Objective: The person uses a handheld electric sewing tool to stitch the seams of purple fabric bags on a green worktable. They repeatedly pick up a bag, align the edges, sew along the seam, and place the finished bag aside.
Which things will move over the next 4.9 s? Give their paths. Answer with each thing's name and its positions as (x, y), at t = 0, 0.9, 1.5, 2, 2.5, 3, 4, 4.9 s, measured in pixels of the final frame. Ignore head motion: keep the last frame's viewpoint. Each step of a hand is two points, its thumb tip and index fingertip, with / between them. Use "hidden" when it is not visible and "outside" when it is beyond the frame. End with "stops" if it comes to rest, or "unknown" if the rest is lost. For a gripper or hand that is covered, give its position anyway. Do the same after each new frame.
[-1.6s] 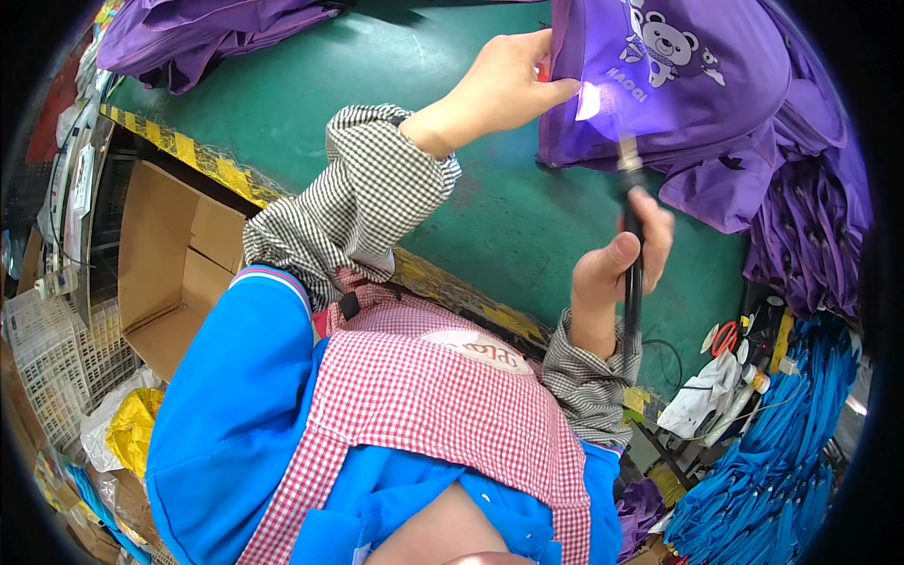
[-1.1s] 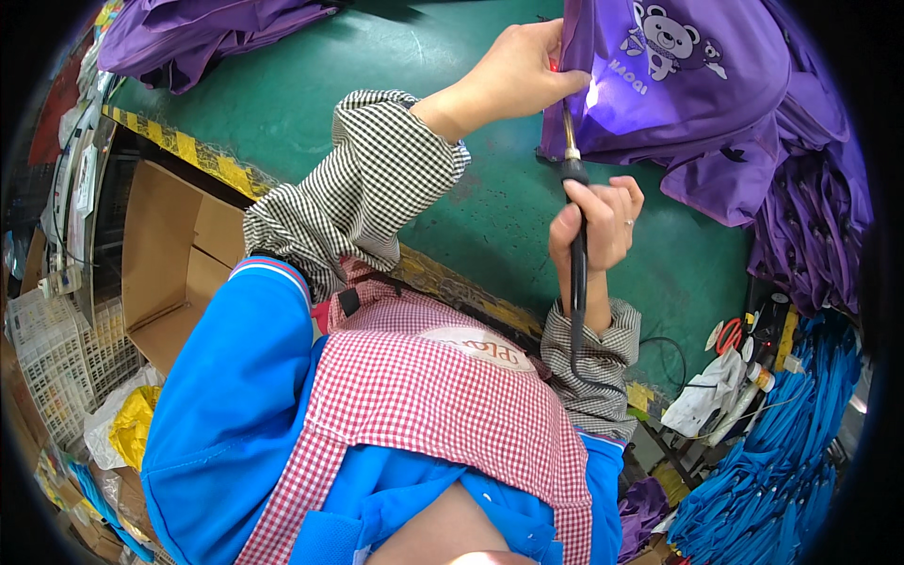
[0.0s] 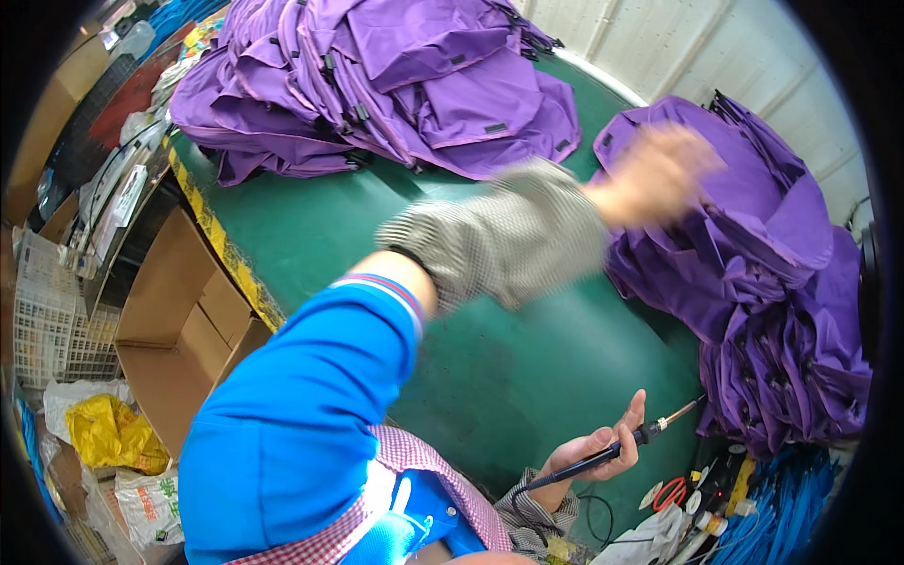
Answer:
black corded soldering-iron tool: (631, 439) (584, 356) (600, 278) (612, 273) (610, 277) (564, 398) (542, 360) (502, 408)
purple fabric bag with bear print: (727, 212) (712, 199) stops
purple fabric bag with bear print: (431, 49) (395, 15) (514, 144) (514, 194) (500, 224) (510, 246) (543, 278) (569, 288)
left hand: (696, 198)/(713, 162) outside (507, 287)/(499, 271) (521, 290)/(532, 286) (505, 289)/(506, 271) (512, 307)/(514, 282) (518, 307)/(528, 271) (537, 323)/(541, 288)
right hand: (610, 430)/(619, 429) (558, 355)/(565, 353) (528, 237)/(576, 257) (553, 233)/(585, 247) (549, 251)/(596, 263) (532, 409)/(569, 378) (511, 321)/(568, 320) (498, 411)/(499, 403)

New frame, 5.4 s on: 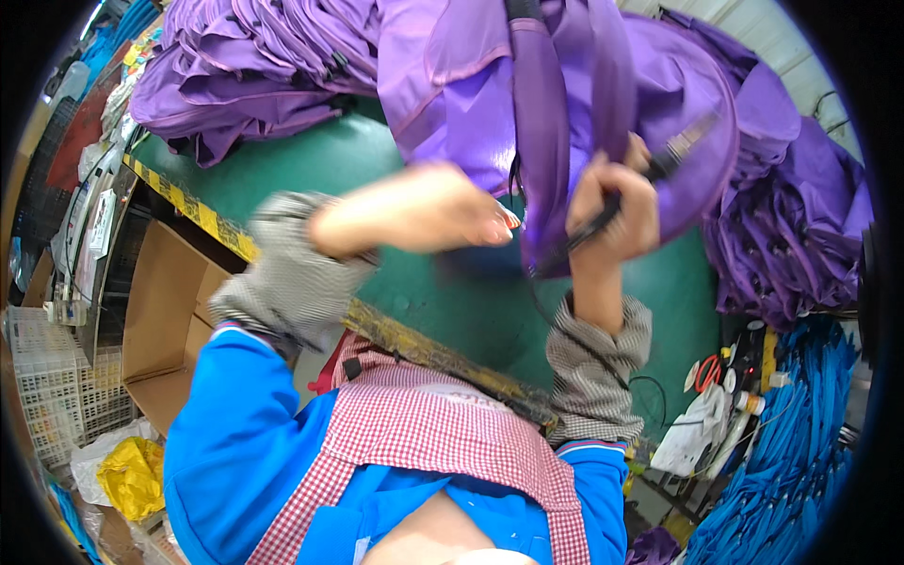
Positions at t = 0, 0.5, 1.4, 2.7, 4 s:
black corded soldering-iron tool: (643, 177) hidden (595, 84) (646, 222) (677, 261)
purple fabric bag with bear print: (565, 120) (577, 99) (559, 161) (534, 174) (667, 125)

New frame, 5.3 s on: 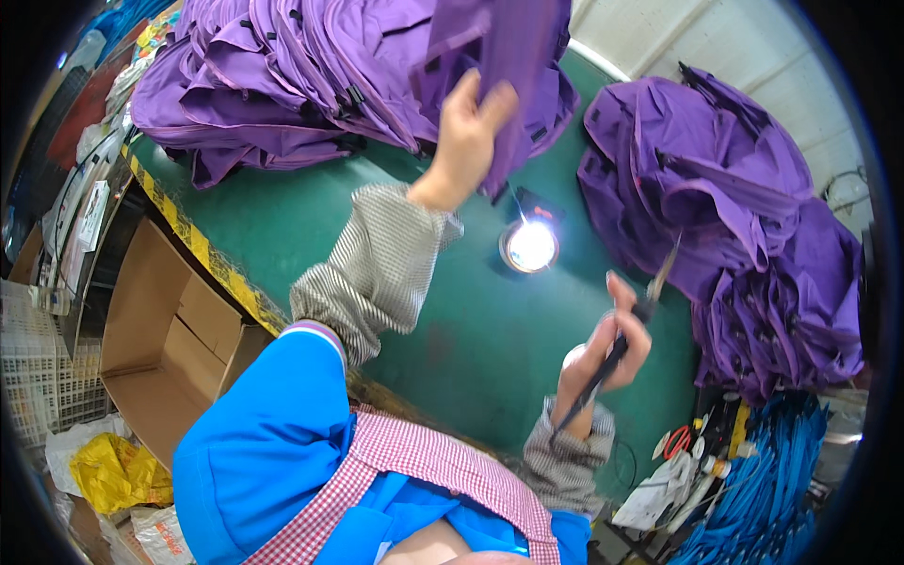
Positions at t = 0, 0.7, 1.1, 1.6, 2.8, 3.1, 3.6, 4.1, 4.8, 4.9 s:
black corded soldering-iron tool: (634, 322) (628, 275) (633, 327) (535, 370) (576, 390) (539, 379) (631, 263) hidden (627, 204) (631, 204)
purple fabric bag with bear print: (494, 64) (552, 208) (534, 216) (553, 240) (586, 258) (595, 258) (596, 228) (604, 191) (601, 258) (607, 262)
left hand: (518, 94)/(511, 91) (537, 288)/(537, 265) (535, 292)/(535, 270) (541, 293)/(540, 280) (554, 296)/(555, 264) (558, 300)/(561, 273) (526, 347)/(530, 303) unknown
right hand: (611, 313)/(623, 315) (573, 248)/(619, 261) (594, 315)/(632, 303) (527, 364)/(528, 363) (550, 400)/(571, 381) (535, 382)/(533, 374) (592, 255)/(603, 252) unknown

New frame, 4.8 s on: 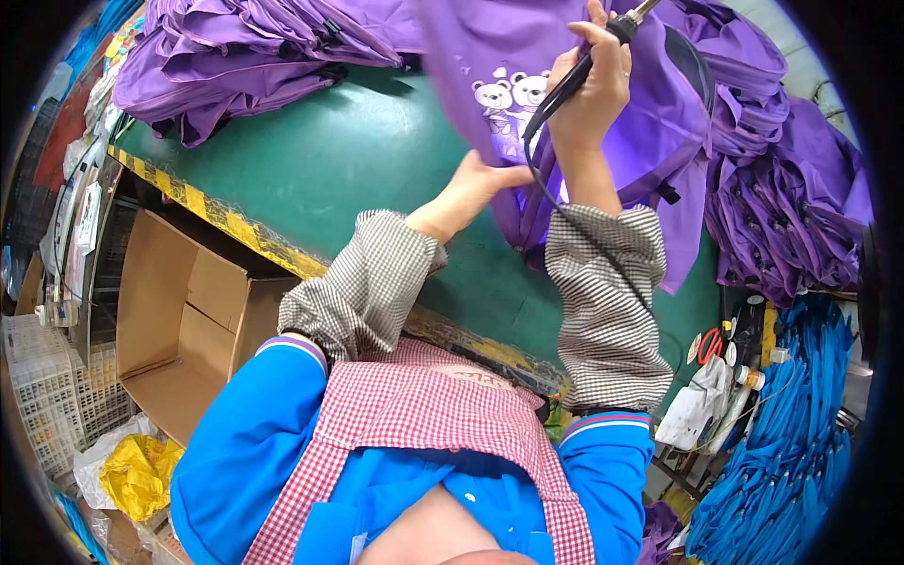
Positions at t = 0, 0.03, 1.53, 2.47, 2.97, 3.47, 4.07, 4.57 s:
black corded soldering-iron tool: (600, 49) (604, 50) (663, 180) (587, 250) (735, 319) (684, 272) (657, 231) (635, 126)
purple fabric bag with bear print: (593, 120) (600, 123) (574, 133) (619, 148) (740, 126) (726, 123) stops
purple fabric bag with bear print: hidden hidden hidden hidden outside outside outside (530, 60)
left hand: (529, 173)/(522, 147) (536, 176)/(530, 149) (491, 142)/(466, 106) (575, 145)/(574, 99) (712, 62)/(704, 57) outside outside (520, 144)/(513, 130)
right hand: (572, 49)/(573, 27) (575, 48)/(578, 28) (615, 155)/(645, 150) (598, 263)/(602, 248) (713, 299)/(722, 299) (669, 261)/(673, 259) (642, 225)/(642, 224) (576, 99)/(612, 112)

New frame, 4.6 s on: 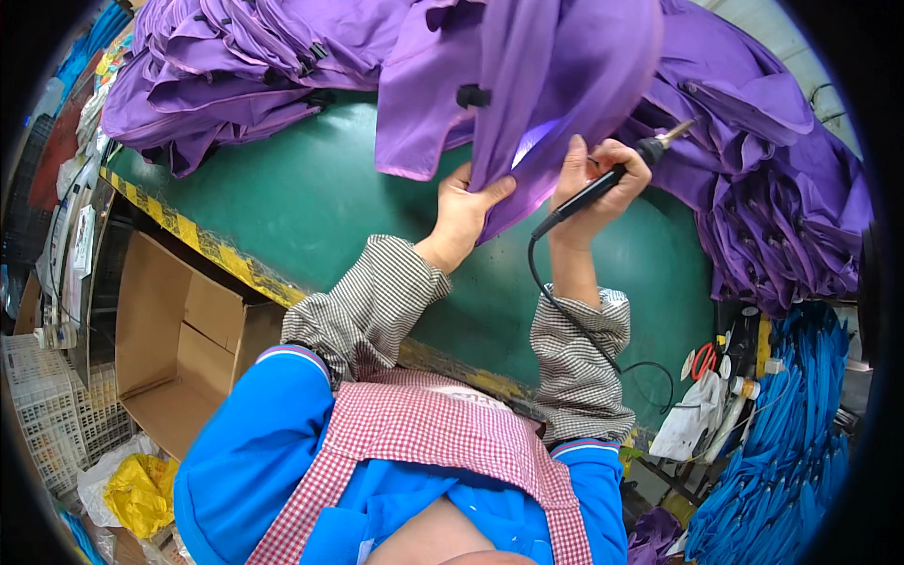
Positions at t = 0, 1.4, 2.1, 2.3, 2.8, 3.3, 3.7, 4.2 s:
black corded soldering-iron tool: (630, 164) (581, 291) (595, 238) (598, 237) (585, 296) (557, 279) (671, 224) (814, 381)
purple fabric bag with bear print: (523, 92) (521, 147) (557, 154) (553, 155) (582, 169) (581, 167) (586, 137) (591, 105)
left hand: (512, 180)/(505, 165) (539, 192)/(531, 170) (553, 199)/(549, 167) (552, 202)/(549, 168) (550, 196)/(548, 167) (553, 199)/(553, 169) (482, 179)/(501, 140) (624, 13)/outside
right hand: (570, 135)/(607, 150) (578, 287)/(584, 277) (554, 214)/(597, 211) (552, 215)/(597, 213) (576, 317)/(585, 291) (560, 292)/(560, 280) (626, 196)/(634, 199) (823, 280)/(846, 275)

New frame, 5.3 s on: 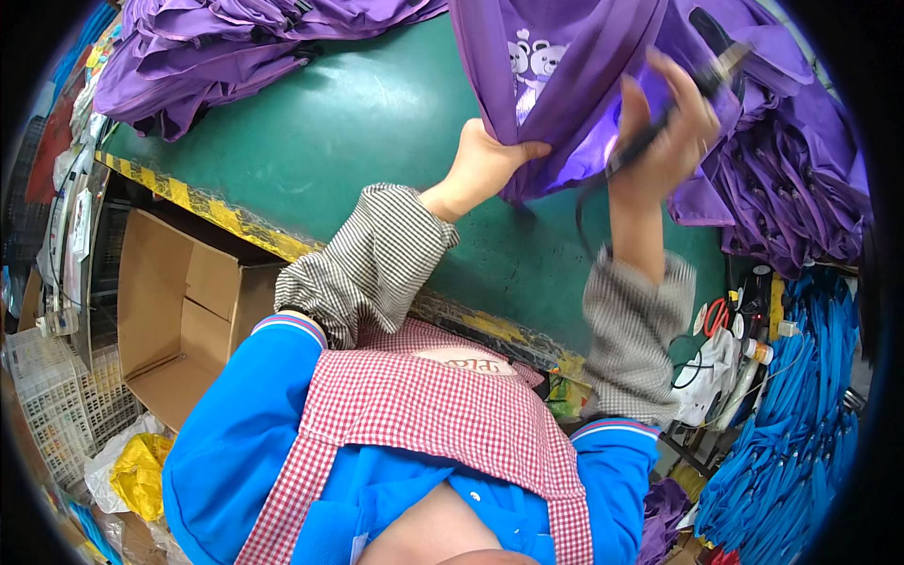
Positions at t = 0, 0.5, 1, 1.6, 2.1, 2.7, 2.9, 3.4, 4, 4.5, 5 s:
black corded soldering-iron tool: (684, 102) (553, 231) (671, 149) (576, 245) (625, 263) (726, 282) (715, 268) (648, 187) (607, 157) (566, 30) (587, 70)
purple fabric bag with bear print: (600, 85) (617, 108) (580, 100) (644, 110) (638, 102) (732, 27) (725, 30) (690, 8) stops
purple fabric bag with bear print: hidden hidden hidden hidden hidden outside outside outside outside outside (490, 37)
left hand: (547, 148)/(540, 124) (552, 142)/(550, 128) (521, 132)/(500, 86) (581, 133)/(576, 105) (583, 125)/(580, 87) (763, 59)/(741, 40) (745, 92)/(736, 43) (486, 93)/(503, 57) outside (475, 102)/(469, 81) (485, 123)/(484, 108)
right hand: (622, 85)/(659, 74) (545, 229)/(543, 222) (625, 124)/(648, 115) (572, 250)/(572, 236) (617, 245)/(630, 235) (703, 271)/(714, 267) (693, 259)/(699, 259) (620, 182)/(627, 182) (584, 156)/(591, 155) (495, 28)/(537, 27) (520, 54)/(564, 55)

